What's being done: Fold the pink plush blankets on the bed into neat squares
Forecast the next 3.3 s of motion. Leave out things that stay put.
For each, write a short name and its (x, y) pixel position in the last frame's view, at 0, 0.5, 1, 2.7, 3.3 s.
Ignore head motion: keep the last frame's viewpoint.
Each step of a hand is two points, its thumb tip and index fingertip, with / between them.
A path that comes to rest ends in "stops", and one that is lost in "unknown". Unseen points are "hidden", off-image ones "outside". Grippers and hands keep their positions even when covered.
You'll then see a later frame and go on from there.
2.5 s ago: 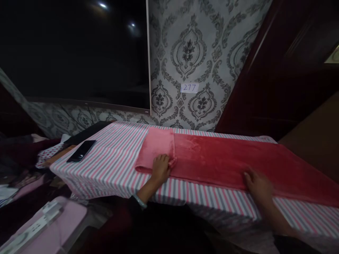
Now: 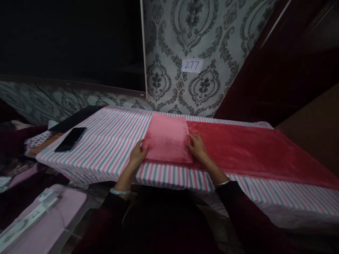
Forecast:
pink plush blanket: (222, 147) (216, 146) (210, 142) (174, 151) (175, 152)
left hand: (147, 148)/(143, 140) (148, 152)/(142, 141) (148, 152)/(141, 142) (130, 138)/(131, 130) (144, 157)/(145, 147)
right hand: (187, 143)/(186, 134) (172, 124)/(171, 116) (173, 126)/(172, 122) unknown

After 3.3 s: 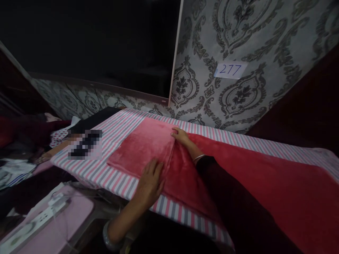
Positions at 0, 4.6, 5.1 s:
pink plush blanket: (199, 175) (185, 155) (189, 155)
right hand: (172, 134)/(171, 128) outside outside

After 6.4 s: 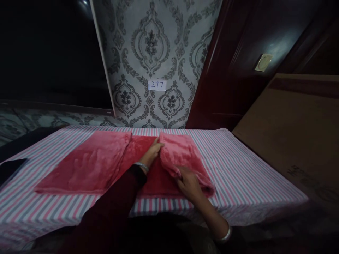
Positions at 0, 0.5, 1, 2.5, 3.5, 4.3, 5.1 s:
pink plush blanket: (132, 157) (132, 163) (133, 165) (131, 161) (131, 166) (128, 164) (130, 165)
left hand: (165, 144)/(163, 137) (149, 146)/(150, 141) unknown
right hand: (177, 176)/(169, 166) (155, 190)/(145, 177) (150, 192)/(141, 181) (202, 194)/(195, 175) (183, 189)/(179, 178) (184, 183)/(182, 179) (196, 186)/(191, 184)

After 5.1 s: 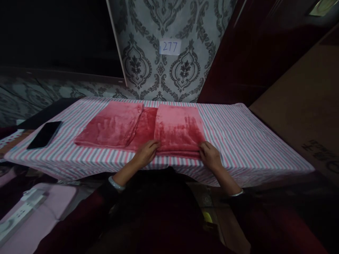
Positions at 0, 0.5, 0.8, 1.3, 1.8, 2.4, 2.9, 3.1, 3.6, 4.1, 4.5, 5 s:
pink plush blanket: (143, 129) (142, 129) (140, 128) (141, 127) (141, 126) (141, 128) (137, 128) (138, 130) stops
left hand: (155, 148)/(161, 146) (154, 150)/(160, 145) (150, 146)/(158, 142) (150, 148)/(156, 144) (157, 142)/(162, 136) (166, 131)/(168, 130) (160, 106)/(158, 107) (159, 108)/(157, 107) (156, 108)/(154, 102) (169, 113)/(166, 108) (167, 112)/(163, 109) (165, 110)/(162, 109)
right hand: (201, 149)/(196, 148) (193, 152)/(190, 144) (192, 151)/(187, 146) (186, 142)/(185, 137) (185, 138)/(180, 133) (180, 141)/(180, 132) (184, 112)/(185, 110) (182, 116)/(184, 114) (183, 116)/(185, 114) (185, 112)/(186, 109) stops

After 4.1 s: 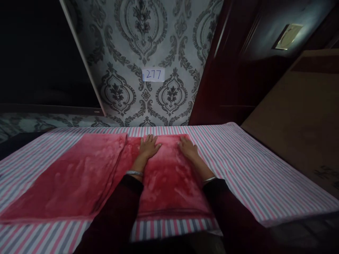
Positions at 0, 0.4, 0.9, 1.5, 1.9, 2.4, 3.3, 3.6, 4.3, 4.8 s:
left hand: (160, 144)/(156, 136) (158, 143)/(153, 137) (155, 141)/(152, 138) (163, 154)/(156, 145) (154, 159)/(151, 149) (183, 169)/(180, 155) (157, 180)/(156, 164) (169, 180)/(171, 171) (183, 200)/(179, 180) (157, 207)/(156, 187)
right hand: (178, 141)/(179, 137) (179, 142)/(180, 138) (180, 142)/(180, 137) (179, 142)/(180, 137) (179, 142)/(180, 137) (187, 155)/(182, 147) (184, 158)/(179, 151) (193, 157)/(187, 148) (191, 169)/(185, 160) (190, 170)/(184, 160)

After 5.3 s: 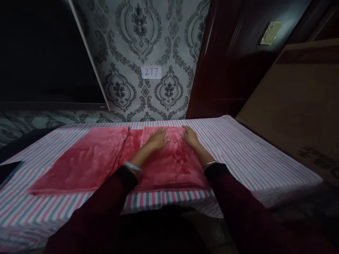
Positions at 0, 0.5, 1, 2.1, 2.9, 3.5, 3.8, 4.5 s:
left hand: (168, 140)/(166, 130) (163, 140)/(157, 134) (162, 135)/(159, 130) (173, 143)/(169, 136) (158, 151)/(155, 142) (179, 165)/(176, 153) (165, 171)/(162, 158) (152, 180)/(154, 165)
right hand: (184, 132)/(181, 126) (176, 137)/(177, 132) (176, 137)/(177, 132) (176, 137)/(177, 132) (179, 135)/(178, 130) (181, 151)/(179, 143) (182, 151)/(180, 144) (180, 161)/(177, 150)

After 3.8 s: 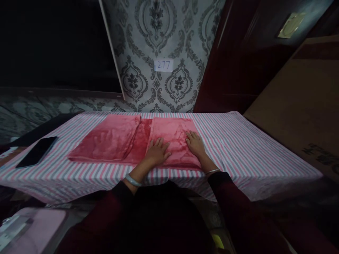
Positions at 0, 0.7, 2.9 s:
pink plush blanket: (139, 140) (138, 141) (145, 144)
left hand: (171, 153)/(169, 143) (160, 159)/(163, 147) (124, 160)/(130, 148)
right hand: (187, 139)/(186, 133) (185, 146)/(183, 138) (136, 127)/(136, 120)

